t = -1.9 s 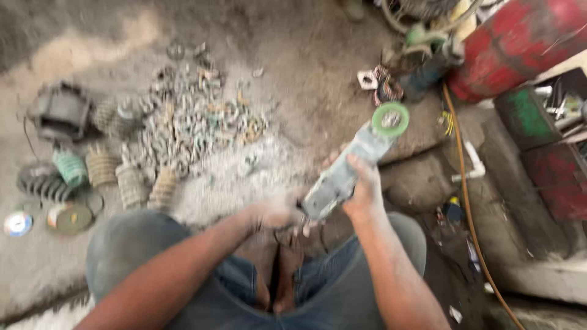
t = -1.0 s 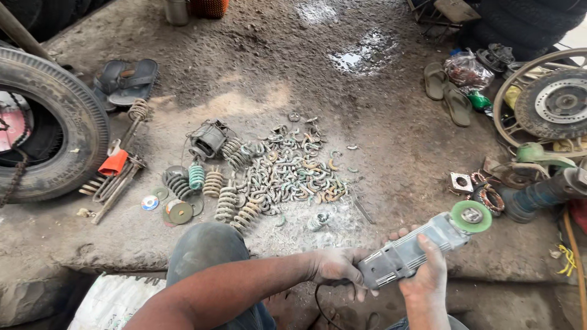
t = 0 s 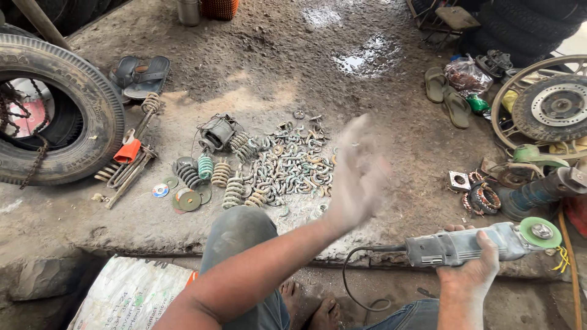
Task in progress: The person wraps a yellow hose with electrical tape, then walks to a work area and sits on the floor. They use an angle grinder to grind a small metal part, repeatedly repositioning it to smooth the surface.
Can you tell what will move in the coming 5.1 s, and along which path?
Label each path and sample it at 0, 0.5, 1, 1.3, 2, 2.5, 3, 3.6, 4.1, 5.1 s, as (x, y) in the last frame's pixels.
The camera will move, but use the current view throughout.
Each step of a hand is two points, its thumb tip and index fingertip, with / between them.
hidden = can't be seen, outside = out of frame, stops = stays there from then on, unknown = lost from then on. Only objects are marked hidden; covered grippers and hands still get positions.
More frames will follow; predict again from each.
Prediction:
grey angle grinder with green disc: (482, 244) (467, 246) (462, 237) (441, 237) (441, 228) (463, 246) (407, 221) (437, 242) (425, 233) (437, 238)
left hand: (378, 161)/(361, 133) (355, 188)/(355, 172) (370, 225)/(376, 212) (380, 275)/(377, 260) (377, 260)/(384, 255) (390, 271)/(398, 268) (352, 262)/(362, 256) (358, 260)/(374, 242) (256, 135)/(236, 128) (297, 144)/(318, 130)
right hand: (483, 236)/(472, 229) (461, 239)/(455, 233) (460, 231)/(453, 225) (443, 227)/(437, 222) (443, 221)/(443, 209) (461, 238)/(451, 230) (405, 214)/(400, 206) (436, 234)/(431, 229) (422, 225)/(421, 220) (436, 228)/(430, 224)

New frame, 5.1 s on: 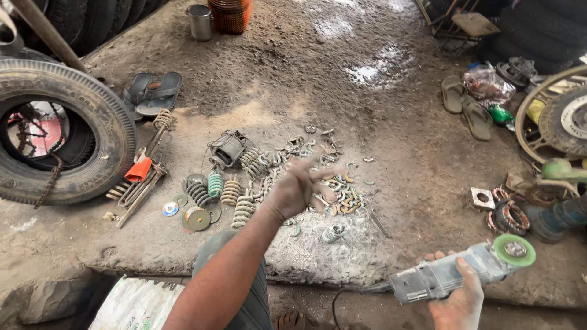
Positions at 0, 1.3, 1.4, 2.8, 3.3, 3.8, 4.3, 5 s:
grey angle grinder with green disc: (460, 271) (440, 274) (444, 275) (362, 281) stops
small greenish metal coil part: (333, 233) (333, 233) (333, 234) (337, 242) stops
left hand: (309, 172)/(330, 155) (381, 311)/(393, 309) (378, 314)/(390, 313) (334, 254)/(338, 241) (330, 251)/(337, 241) (330, 254)/(335, 242) (331, 255)/(334, 244) (331, 254)/(330, 245)
right hand: (460, 261)/(452, 255) (439, 262)/(435, 252) (437, 264)/(436, 255) (349, 283)/(354, 277) stops

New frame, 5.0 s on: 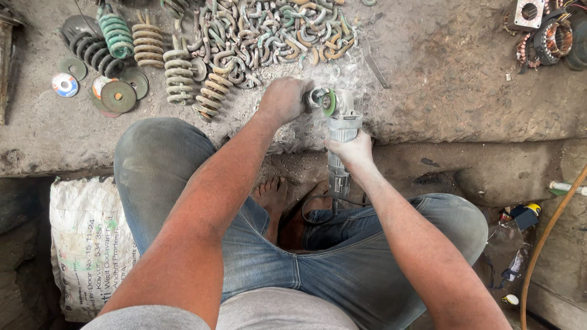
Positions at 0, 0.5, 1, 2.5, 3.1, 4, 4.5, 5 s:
grey angle grinder with green disc: (342, 138) (341, 140) (366, 115) (448, 94) (432, 92) (415, 113) (389, 121) (362, 139)
small greenish metal coil part: (316, 96) (314, 95) (307, 96) (306, 90) (334, 85) (310, 100) (307, 106) (316, 106)
left hand: (308, 105)/(306, 94) (309, 108)/(306, 96) (303, 101)/(293, 91) (332, 123)/(329, 115) (339, 108)/(342, 89) (283, 93)/(306, 79) (309, 124)/(309, 91) (316, 120)/(319, 94)
right hand: (326, 142)/(333, 133) (325, 145)/(333, 136) (354, 111)/(365, 97) (445, 78)/(461, 72) (426, 81)/(430, 77) (402, 109)/(405, 103) (375, 119)/(382, 109) (346, 145)/(354, 134)

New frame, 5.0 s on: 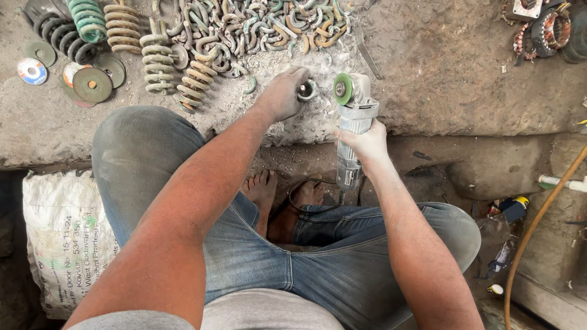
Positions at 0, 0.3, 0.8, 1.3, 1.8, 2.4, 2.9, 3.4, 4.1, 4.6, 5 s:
grey angle grinder with green disc: (354, 126) (354, 130) (344, 134) (345, 134) (344, 132) (350, 126) (377, 108) (364, 113) (342, 130) (336, 131) (333, 131)
small greenish metal coil part: (305, 90) (310, 91) (311, 93) (316, 94) (314, 94) (313, 90) (292, 65) (303, 96) (301, 87) stops
left hand: (306, 106)/(309, 77) (305, 108)/(306, 81) (307, 105)/(310, 82) (307, 101)/(309, 86) (310, 102)/(310, 93) (309, 102)/(308, 88) (304, 80)/(289, 65) (296, 104)/(297, 82) (301, 106)/(292, 82) (289, 106)/(293, 75) (296, 107)/(292, 83)
right hand: (337, 132)/(346, 121) (338, 135)/(346, 123) (330, 141)/(337, 128) (330, 140)/(341, 127) (328, 136)/(334, 127) (335, 132)/(346, 117) (357, 109)/(370, 97) (346, 117)/(360, 104) (328, 136)/(334, 124) (321, 138)/(326, 127) (320, 136)/(325, 125)

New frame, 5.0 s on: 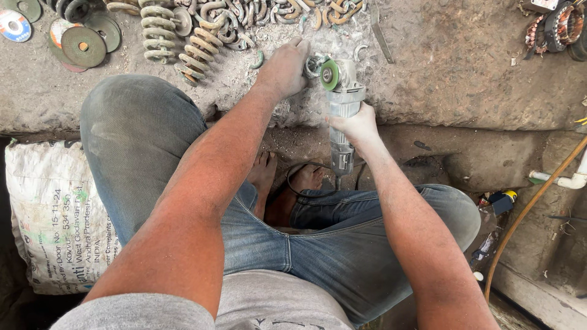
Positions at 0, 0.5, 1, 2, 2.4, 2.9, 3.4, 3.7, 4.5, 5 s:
grey angle grinder with green disc: (342, 113) (342, 111) (339, 108) (362, 97) (373, 101) (376, 100) (347, 112) (347, 112) (345, 109) (364, 100)
small greenish metal coil part: (315, 65) (314, 63) (311, 61) (308, 49) (333, 51) (316, 65) (311, 65) (313, 66) (314, 66) (311, 27)
left hand: (304, 85)/(302, 59) (309, 86)/(304, 60) (304, 81)/(298, 56) (301, 75)/(297, 48) (340, 57)/(321, 34) (311, 84)/(307, 64) (300, 78)/(308, 64) (307, 80)/(311, 65) (308, 85)/(311, 70) (316, 51)/(311, 35)
right hand: (328, 118)/(334, 106) (327, 116)/(331, 106) (324, 113)/(333, 101) (346, 98)/(355, 89) (358, 100)/(367, 90) (361, 100)/(368, 91) (333, 119)/(340, 108) (332, 118)/(340, 107) (330, 115)/(341, 102) (348, 102)/(358, 89)

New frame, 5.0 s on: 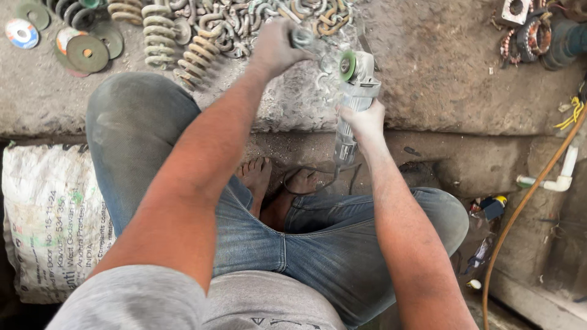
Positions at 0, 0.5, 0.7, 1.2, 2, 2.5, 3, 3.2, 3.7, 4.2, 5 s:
grey angle grinder with green disc: (354, 105) (351, 106) (349, 107) (338, 116) (334, 117) (331, 118) (334, 115) (346, 109) (340, 110) (333, 111) (332, 111)
small greenish metal coil part: (302, 39) (293, 63) (293, 65) (304, 77) (305, 76) (303, 75) (303, 72) (303, 72) (293, 64) (300, 71) (304, 74)
left hand: (308, 60)/(302, 46) (285, 82)/(281, 61) (290, 85)/(285, 62) (292, 89)/(297, 71) (294, 87)/(295, 74) (293, 86)/(294, 73) (300, 90)/(298, 66) (302, 87)/(303, 65) (293, 80)/(288, 61) (289, 82)/(290, 66) (294, 83)/(295, 67)
right hand: (338, 108)/(348, 96) (335, 109)/(344, 98) (333, 111)/(342, 100) (323, 121)/(329, 112) (320, 122)/(326, 111) (318, 119)/(323, 112) (323, 120)/(329, 111) (332, 113)/(340, 103) (327, 114)/(334, 104) (319, 118)/(327, 106) (319, 117)/(328, 105)

